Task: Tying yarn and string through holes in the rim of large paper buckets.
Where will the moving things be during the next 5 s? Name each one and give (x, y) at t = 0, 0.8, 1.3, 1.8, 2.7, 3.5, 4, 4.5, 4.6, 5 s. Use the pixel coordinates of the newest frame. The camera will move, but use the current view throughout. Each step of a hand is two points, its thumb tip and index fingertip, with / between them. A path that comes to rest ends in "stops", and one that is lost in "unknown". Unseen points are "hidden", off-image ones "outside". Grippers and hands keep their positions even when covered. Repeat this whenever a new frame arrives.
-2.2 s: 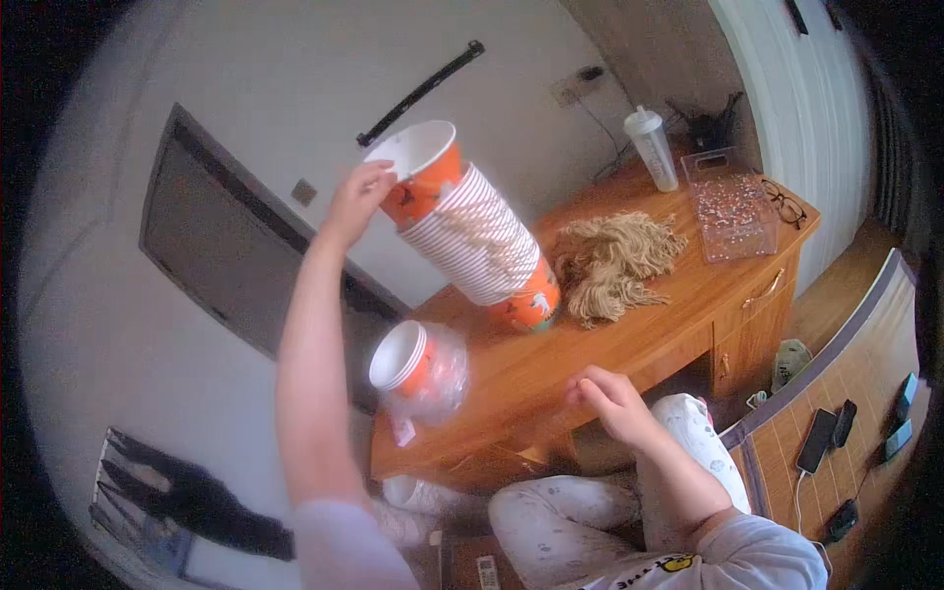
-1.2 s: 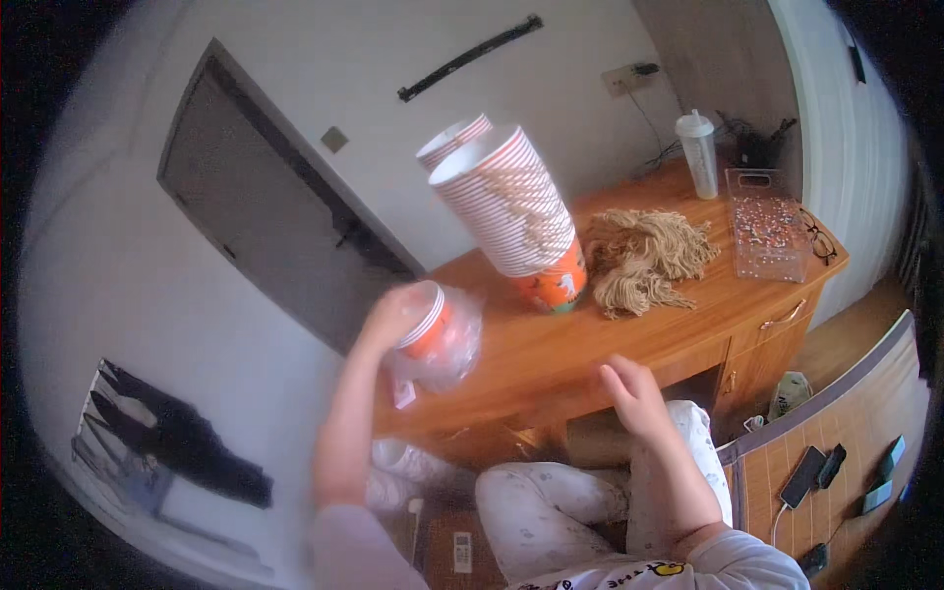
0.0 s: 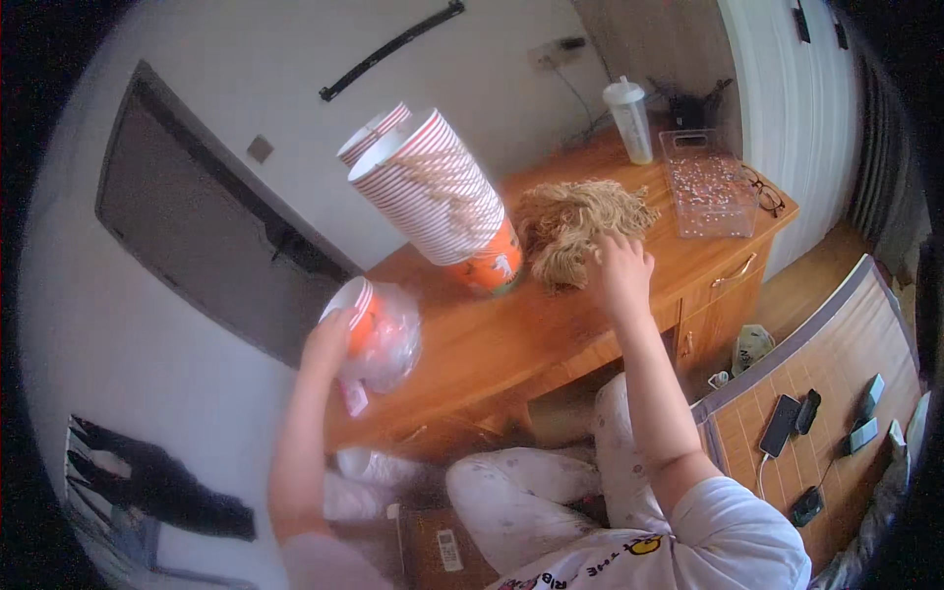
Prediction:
orange paper bucket: (351, 310) (333, 307) (382, 338) (475, 342) (484, 320) stops
piece of tan string: hidden hidden hidden hidden (665, 427) (604, 418) (604, 419) (594, 441) (592, 442) (595, 414)
left hand: (344, 328)/(350, 311) (333, 324)/(345, 311) (368, 361)/(385, 337) (456, 360)/(472, 343) (652, 431)/(658, 415) (594, 389)/(600, 401) (573, 380)/(589, 391) (606, 400)/(612, 408) (600, 393)/(605, 416) (586, 391)/(595, 420)
right hand: (592, 255)/(599, 236) (615, 213)/(616, 219) (784, 297)/(775, 293) (863, 482)/(862, 447) (680, 441)/(683, 434) (636, 400)/(640, 381) (627, 406)/(634, 388) (612, 404)/(597, 391) (609, 403)/(594, 385) (602, 408)/(609, 376)

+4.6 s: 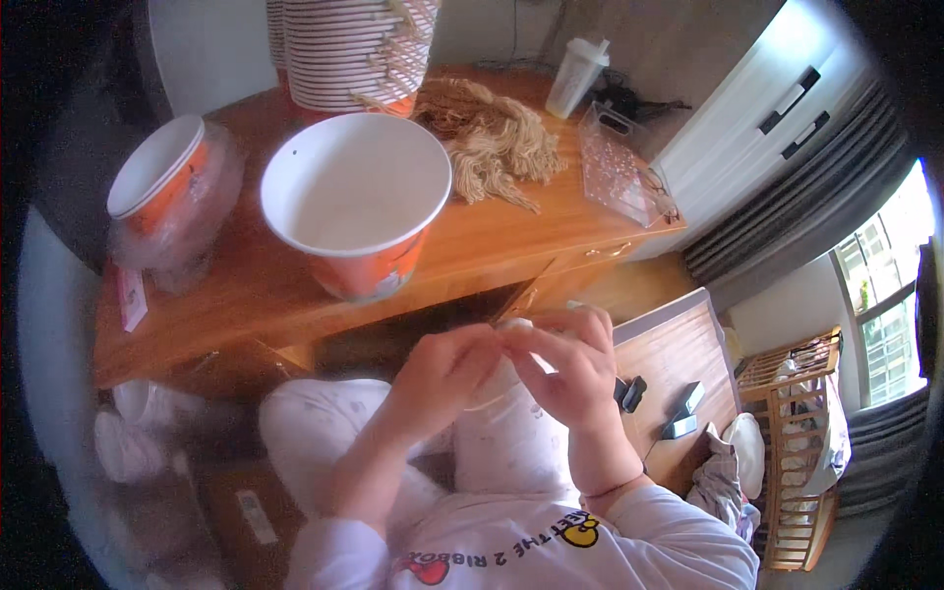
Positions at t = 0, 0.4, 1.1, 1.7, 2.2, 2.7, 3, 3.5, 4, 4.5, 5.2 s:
piece of tan string: (487, 401) (501, 366) (474, 380) (453, 385) (435, 379) (439, 377) (441, 381) (440, 380) (420, 371) (398, 313) (407, 320)
left hand: (498, 339)/(493, 368) (492, 334)/(496, 374) (465, 346)/(464, 352) (438, 329)/(444, 344) (401, 317)/(391, 328) (401, 315)/(393, 306) (404, 315)/(395, 302) (389, 306)/(384, 313) (379, 294)/(380, 297) (374, 303)/(375, 292) (364, 312)/(356, 299)
right hand: (511, 353)/(512, 329) (508, 360)/(534, 320) (471, 331)/(472, 306) (495, 199)/(471, 165) (414, 284)/(399, 268) (408, 290)/(386, 276) (411, 286)/(386, 272) (409, 282)/(379, 270) (415, 278)/(378, 263) (441, 341)/(431, 328) (419, 361)/(409, 355)

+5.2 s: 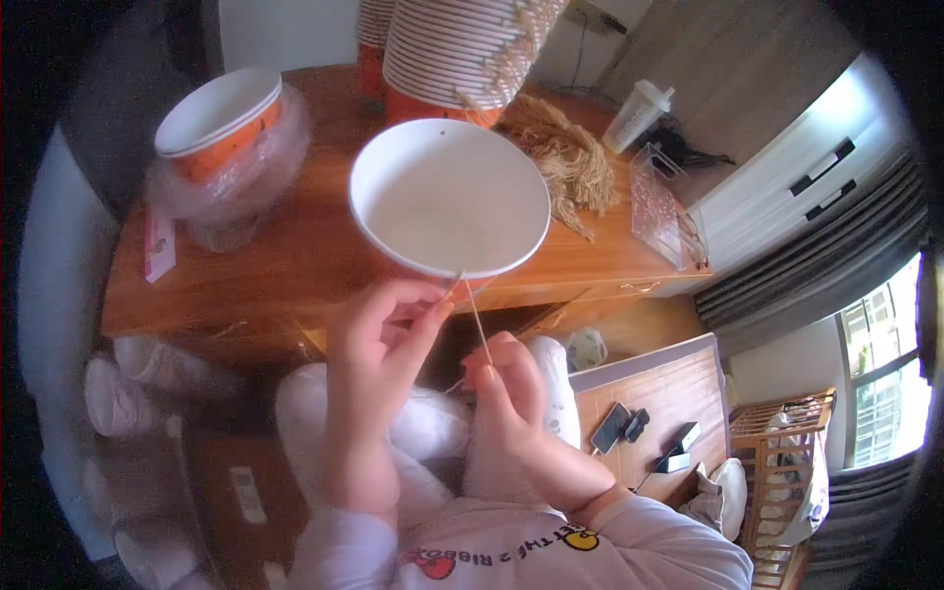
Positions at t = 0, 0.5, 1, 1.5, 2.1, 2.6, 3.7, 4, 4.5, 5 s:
piece of tan string: (478, 324) (461, 324) (465, 300) (465, 296) (460, 292) (466, 297) (455, 304) (460, 304) (466, 300) (469, 300)
left hand: (439, 309)/(433, 295) (455, 312)/(453, 302) (452, 319)/(450, 306) (452, 323)/(454, 305) (440, 319)/(433, 302) (440, 319)/(433, 308) (436, 321)/(432, 305) (445, 322)/(438, 307) stops
right hand: (479, 366)/(470, 359) (466, 365)/(469, 342) (476, 320)/(486, 309) (458, 338)/(465, 319) (459, 326)/(465, 298) (479, 309)/(481, 293) (471, 311)/(470, 285) (473, 307)/(472, 286) (483, 307)/(483, 284) (478, 307)/(483, 282)

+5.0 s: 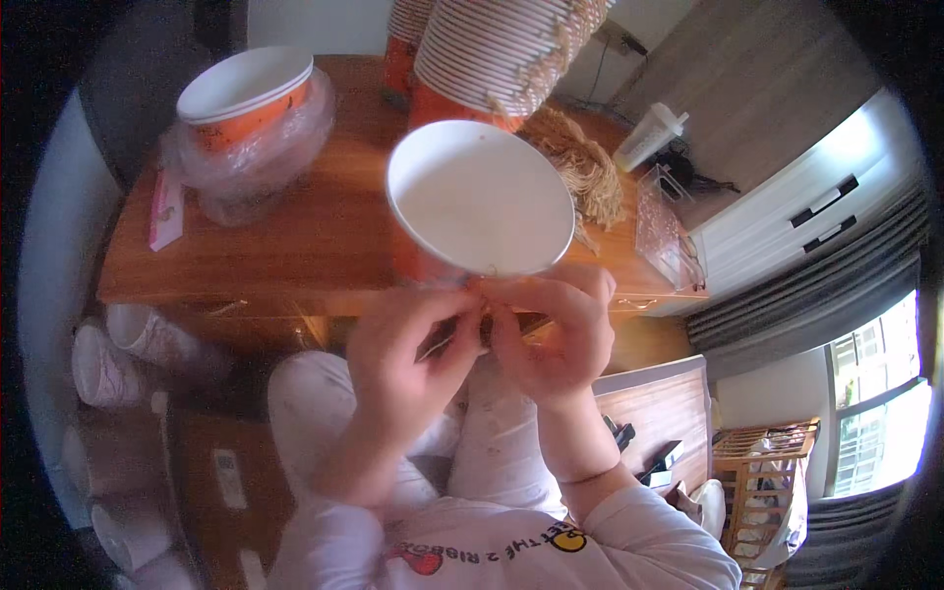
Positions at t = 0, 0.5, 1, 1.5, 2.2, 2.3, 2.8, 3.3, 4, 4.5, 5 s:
orange paper bucket: (478, 206) (478, 208) (481, 210) (481, 208) (482, 209) (478, 209) (480, 207) (481, 209) (477, 205) (484, 214) (492, 263)
piece of tan string: (485, 298) (486, 293) (492, 298) (493, 298) (489, 295) (486, 294) (492, 292) (484, 296) (481, 298) (488, 342) (584, 435)
left hand: (465, 316)/(462, 303) (464, 313)/(460, 305) (471, 321)/(470, 312) (473, 317)/(470, 307) (469, 309)/(466, 301) (467, 301)/(466, 288) (472, 307)/(476, 293) (475, 305)/(473, 301) (481, 327)/(482, 320) (463, 296)/(391, 272) (338, 232)/(452, 217)
right hand: (492, 306)/(503, 281) (491, 312)/(512, 291) (497, 312)/(516, 292) (514, 312)/(542, 282) (508, 310)/(545, 293) (502, 311)/(537, 295) (491, 305)/(514, 295) (481, 330)/(508, 316) (465, 354)/(470, 349) (477, 405)/(486, 396) (651, 433)/(629, 418)

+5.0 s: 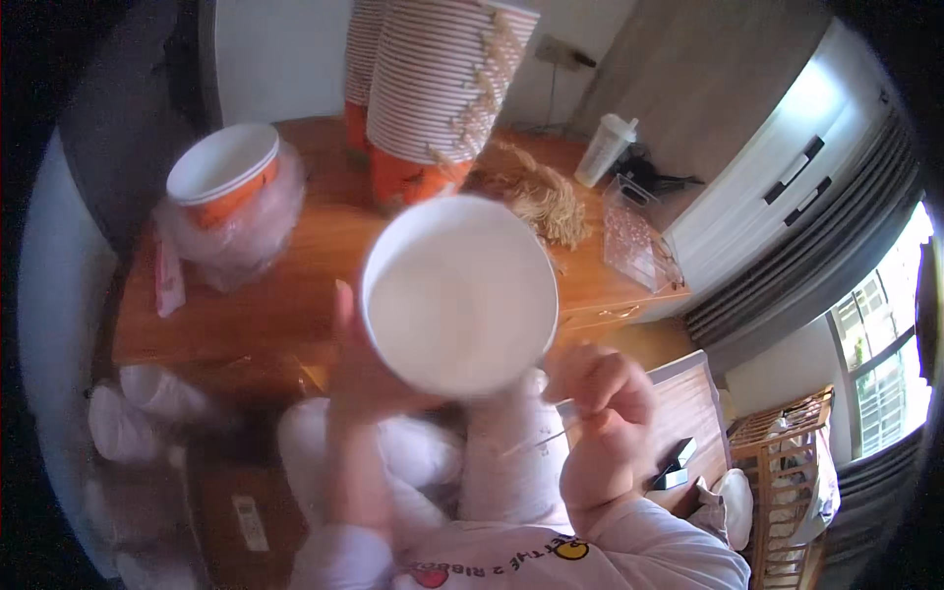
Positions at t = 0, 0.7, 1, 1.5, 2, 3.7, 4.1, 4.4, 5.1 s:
orange paper bucket: (459, 299) (455, 296) (465, 260) (441, 251) (441, 251) (452, 254) stops
piece of tan string: (543, 437) (505, 289) (492, 286) (500, 316) (513, 317) (513, 245) (509, 242) (514, 244) (439, 311)
left hand: (325, 289)/(422, 264) (336, 293)/(285, 258) (460, 380)/(455, 392) (480, 335)/(501, 319) (427, 319)/(455, 341) (434, 313)/(451, 333) (421, 319)/(430, 329) (436, 334)/(440, 336) (432, 335)/(429, 324)
right hand: (603, 429)/(586, 417) (545, 333)/(546, 334) (498, 325)/(505, 318) (511, 342)/(523, 323) (528, 347)/(538, 338) (500, 329)/(484, 303) (475, 317)/(461, 289) (465, 404)/(455, 387) (448, 361)/(456, 328)

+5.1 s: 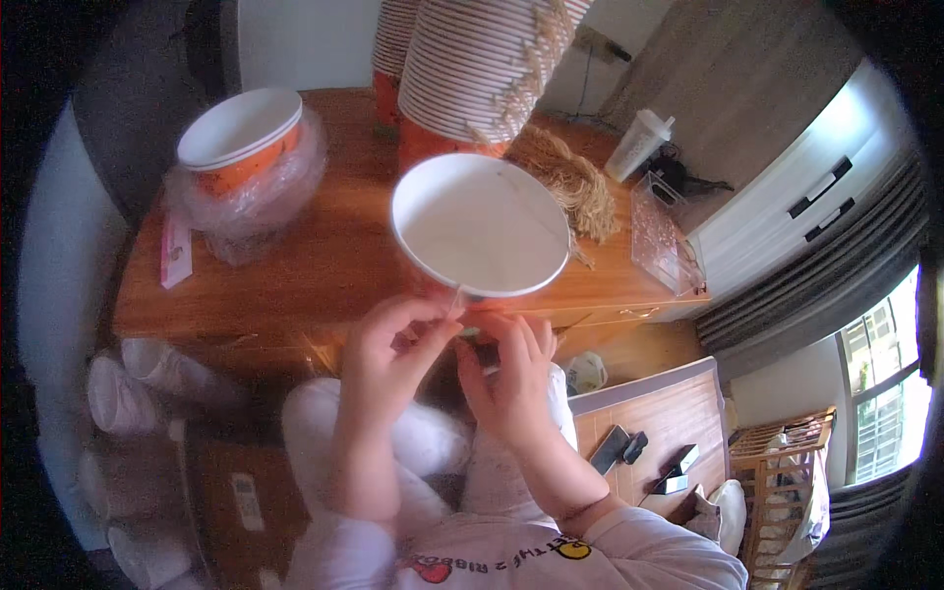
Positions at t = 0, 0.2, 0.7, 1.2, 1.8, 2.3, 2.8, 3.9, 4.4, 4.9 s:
piece of tan string: (459, 299) (462, 299) (466, 310) (462, 305) (459, 306) (456, 305) (527, 249) (503, 238) stops
left hand: (451, 325)/(448, 313) (454, 323)/(451, 310) (462, 328)/(456, 320) (467, 335)/(458, 323) (470, 338)/(460, 319) (463, 336)/(459, 315) (431, 330)/(428, 314) (435, 338)/(432, 319) (438, 334)/(435, 320) (444, 338)/(441, 321)
right hand: (465, 353)/(477, 319) (471, 346)/(482, 324) (476, 359)/(488, 349) (487, 346)/(498, 330) (481, 355)/(487, 338) (473, 341)/(489, 322) (460, 332)/(470, 305) (453, 319)/(471, 298) (460, 321)/(485, 298) (467, 323)/(477, 304)

